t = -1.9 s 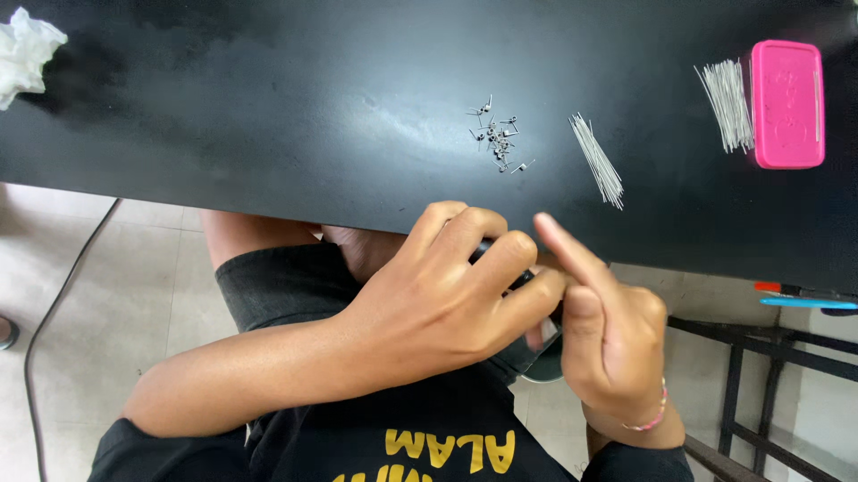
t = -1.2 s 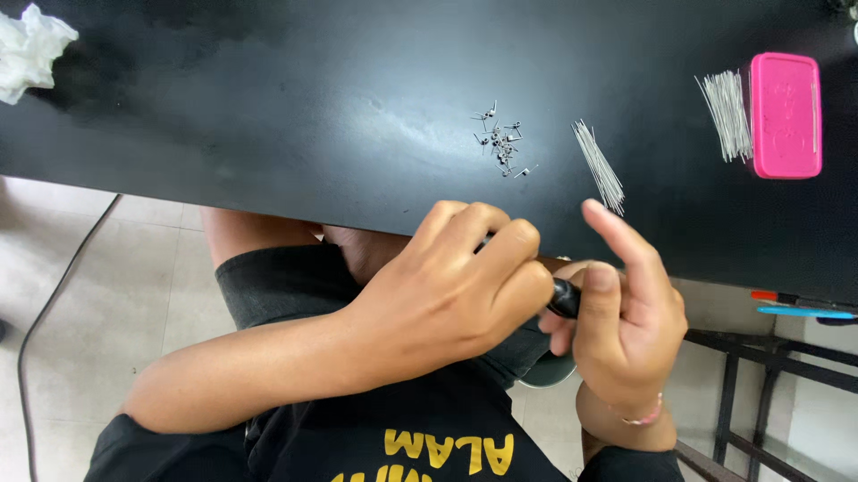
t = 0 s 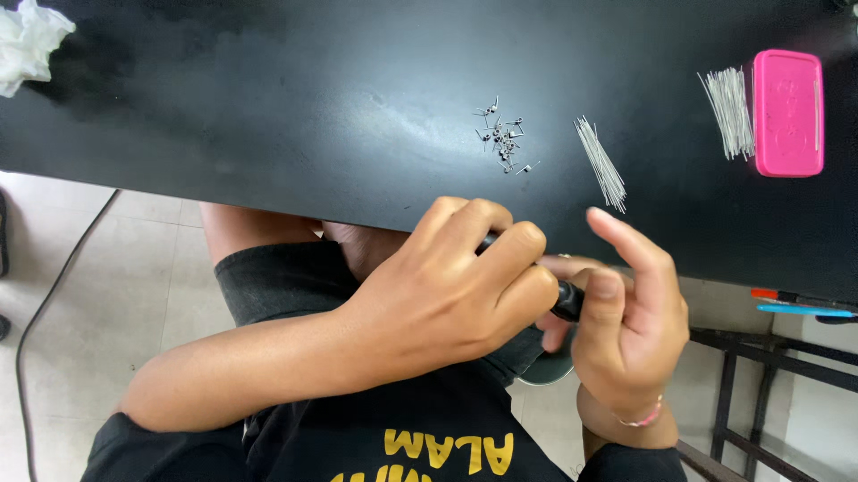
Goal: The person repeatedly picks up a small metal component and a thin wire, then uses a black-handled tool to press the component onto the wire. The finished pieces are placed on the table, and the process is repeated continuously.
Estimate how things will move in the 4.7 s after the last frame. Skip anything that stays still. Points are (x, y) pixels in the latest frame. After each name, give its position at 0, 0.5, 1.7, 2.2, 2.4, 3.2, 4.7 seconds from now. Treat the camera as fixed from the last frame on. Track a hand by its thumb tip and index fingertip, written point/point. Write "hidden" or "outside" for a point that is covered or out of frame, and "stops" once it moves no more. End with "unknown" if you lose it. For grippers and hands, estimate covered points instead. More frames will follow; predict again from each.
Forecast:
black-handled tool with thin metal shaft: (489, 246) (500, 258) hidden hidden (488, 242) (509, 116) (536, 299)
short black winding handle: (568, 301) (558, 308) (557, 296) (573, 292) (653, 234) (624, 224) hidden
thin silver wire: hidden hidden hidden (556, 280) (518, 246) hidden hidden
left hand: (539, 262)/(508, 287) (531, 247)/(552, 252) (533, 249)/(556, 247) (554, 333)/(552, 291) (502, 259)/(493, 220) (532, 174)/(525, 128) (542, 312)/(579, 310)
right hand: (609, 275)/(605, 224) (561, 288)/(568, 223) (553, 288)/(560, 224) (607, 267)/(544, 222) (644, 231)/(675, 215) (619, 177)/(612, 194) (590, 330)/(591, 324)

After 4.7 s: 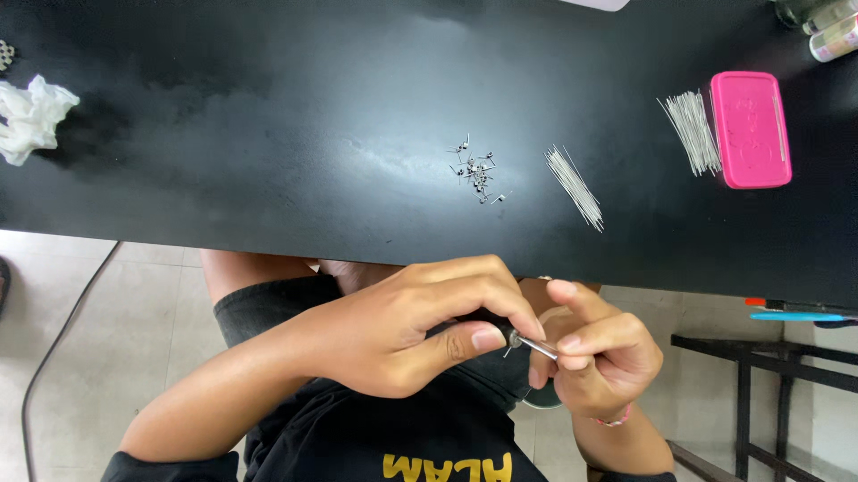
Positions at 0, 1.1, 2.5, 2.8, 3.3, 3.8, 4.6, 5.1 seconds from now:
black-handled tool with thin metal shaft: (493, 327) (506, 306) (480, 283) (480, 280) (477, 280) (473, 279) (455, 263) (470, 285)
short black winding handle: hidden (552, 310) (547, 303) (532, 300) (523, 299) (546, 318) (530, 315) (537, 318)
thin silver wire: (526, 343) (526, 250) (501, 343) (549, 271) hidden hidden hidden hidden
left hand: (495, 339)/(536, 335) (512, 317)/(531, 296) (503, 285)/(505, 288) (508, 302)/(518, 301) (489, 286)/(494, 289) (500, 282)/(494, 297) (502, 297)/(477, 305) (490, 279)/(503, 291)
right hand: (563, 352)/(564, 346) (537, 325)/(571, 288) (527, 306)/(544, 296) (550, 288)/(562, 306) (518, 305)/(547, 276) (532, 311)/(530, 265) (557, 287)/(571, 238) (522, 318)/(525, 259)

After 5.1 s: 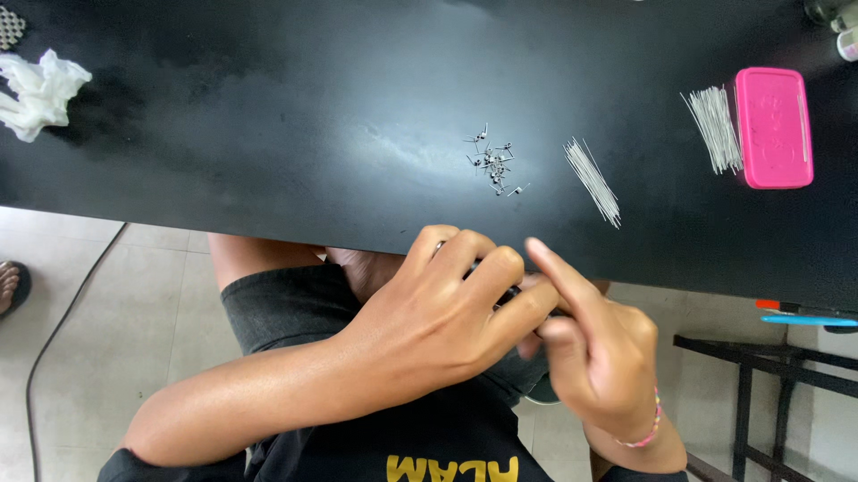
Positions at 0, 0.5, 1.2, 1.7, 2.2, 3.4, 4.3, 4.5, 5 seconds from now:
black-handled tool with thin metal shaft: (488, 278) (487, 276) (485, 272) (465, 258) (489, 281) hidden (498, 220) (516, 301) (519, 335)
short black winding handle: (555, 315) (541, 303) (546, 319) (550, 311) (550, 329) hidden hidden (581, 331) hidden
thin silver wire: hidden hidden hidden hidden hidden hidden (551, 260) (552, 284) (553, 353)
left hand: (510, 273)/(522, 286) (508, 273)/(513, 272) (523, 273)/(523, 283) (508, 269)/(516, 276) (520, 282)/(517, 291) (486, 204)/(462, 166) (520, 247)/(531, 236) (502, 298)/(506, 278) (513, 315)/(514, 316)
right hand: (539, 314)/(543, 254) (521, 310)/(541, 315) (560, 298)/(537, 238) (529, 312)/(560, 313) (592, 295)/(551, 256) (587, 197)/(598, 181) (578, 292)/(574, 276) (614, 312)/(617, 311) (587, 365)/(591, 365)

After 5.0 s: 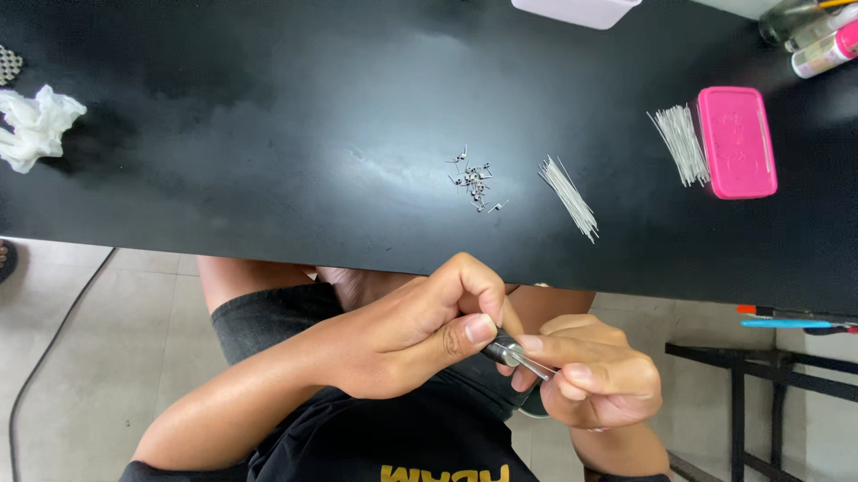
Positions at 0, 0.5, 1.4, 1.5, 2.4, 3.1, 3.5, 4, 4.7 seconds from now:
black-handled tool with thin metal shaft: (496, 344) (495, 340) (496, 309) (496, 308) (485, 296) (485, 290) (479, 298) stops
short black winding handle: hidden hidden (572, 316) (570, 313) (546, 316) (534, 318) (545, 337) (545, 341) (544, 353)
thin silver wire: (534, 363) (525, 357) (543, 267) (542, 265) (528, 362) (549, 288) hidden hidden hidden
left hand: (489, 325)/(492, 327) (497, 356)/(542, 357) (512, 320)/(529, 300) (506, 317)/(528, 298) (522, 311)/(512, 301) (500, 296)/(512, 296) (526, 289)/(500, 312) (541, 320)/(502, 312) (515, 307)/(513, 323)
right hand: (566, 373)/(568, 372) (564, 375)/(565, 364) (584, 318)/(575, 305) (578, 317)/(573, 305) (539, 269)/(553, 343) (520, 338)/(540, 317) (569, 295)/(536, 267) (565, 343)/(516, 275) (563, 320)/(535, 285)

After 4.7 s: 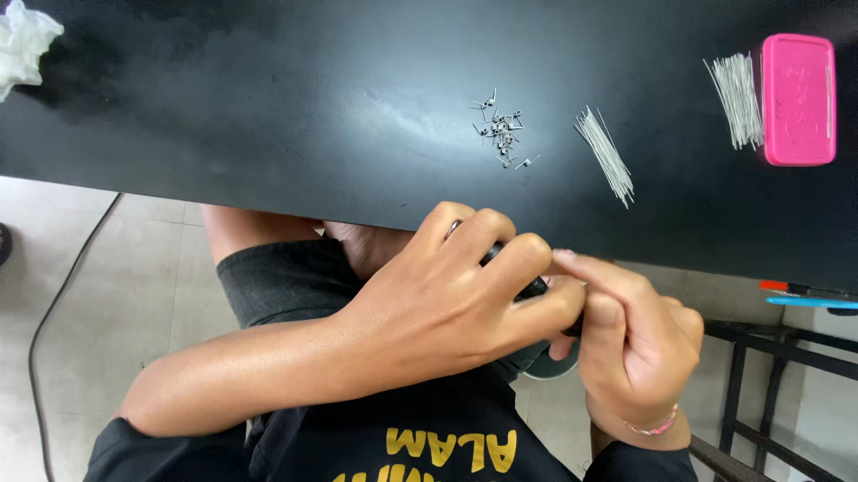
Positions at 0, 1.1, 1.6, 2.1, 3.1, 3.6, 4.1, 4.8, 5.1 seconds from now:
black-handled tool with thin metal shaft: (504, 264) (501, 266) (502, 264) (489, 250) hidden hidden (513, 138) (522, 320) (527, 320)
short black winding handle: (574, 324) (572, 321) (578, 312) (569, 303) (571, 291) (629, 210) (602, 252) hidden hidden
thin silver wire: hidden hidden hidden hidden hidden hidden (547, 213) (562, 332) (558, 333)
left hand: (548, 272)/(546, 291) (531, 262)/(540, 281) (529, 260)/(529, 285) (522, 258)/(504, 294) (540, 313)/(557, 278) (480, 163)/(466, 121) (542, 196)/(548, 131) (515, 297)/(514, 292) (523, 291)/(520, 291)
right hand: (601, 289)/(568, 248) (615, 285)/(595, 233) (617, 316)/(548, 240) (611, 283)/(596, 227) (610, 267)/(545, 217) (598, 173)/(616, 155) (576, 210)/(575, 241) (607, 348)/(623, 345) (582, 360)/(599, 360)

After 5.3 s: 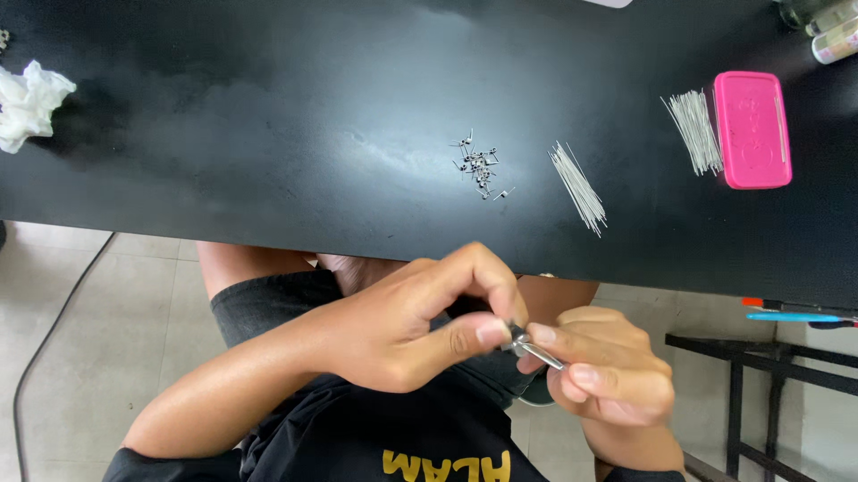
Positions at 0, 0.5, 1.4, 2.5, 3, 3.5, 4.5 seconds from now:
black-handled tool with thin metal shaft: (507, 335) (487, 287) (501, 303) (484, 282) (480, 289) (480, 287) (470, 285)
short black winding handle: hidden (555, 274) (554, 309) (531, 315) (548, 340) (549, 325) (538, 333)
thin silver wire: (536, 349) (535, 264) (533, 250) (549, 281) hidden hidden hidden
left hand: (496, 317)/(499, 314) (499, 318)/(537, 296) (516, 321)/(533, 297) (503, 292)/(511, 289) (542, 307)/(515, 308) (507, 284)/(519, 284) (519, 290)/(522, 283)
right hand: (565, 378)/(571, 374) (600, 259)/(594, 298) (544, 324)/(591, 290) (518, 331)/(546, 299) (575, 304)/(539, 274) (571, 355)/(539, 260) (542, 313)/(550, 249)

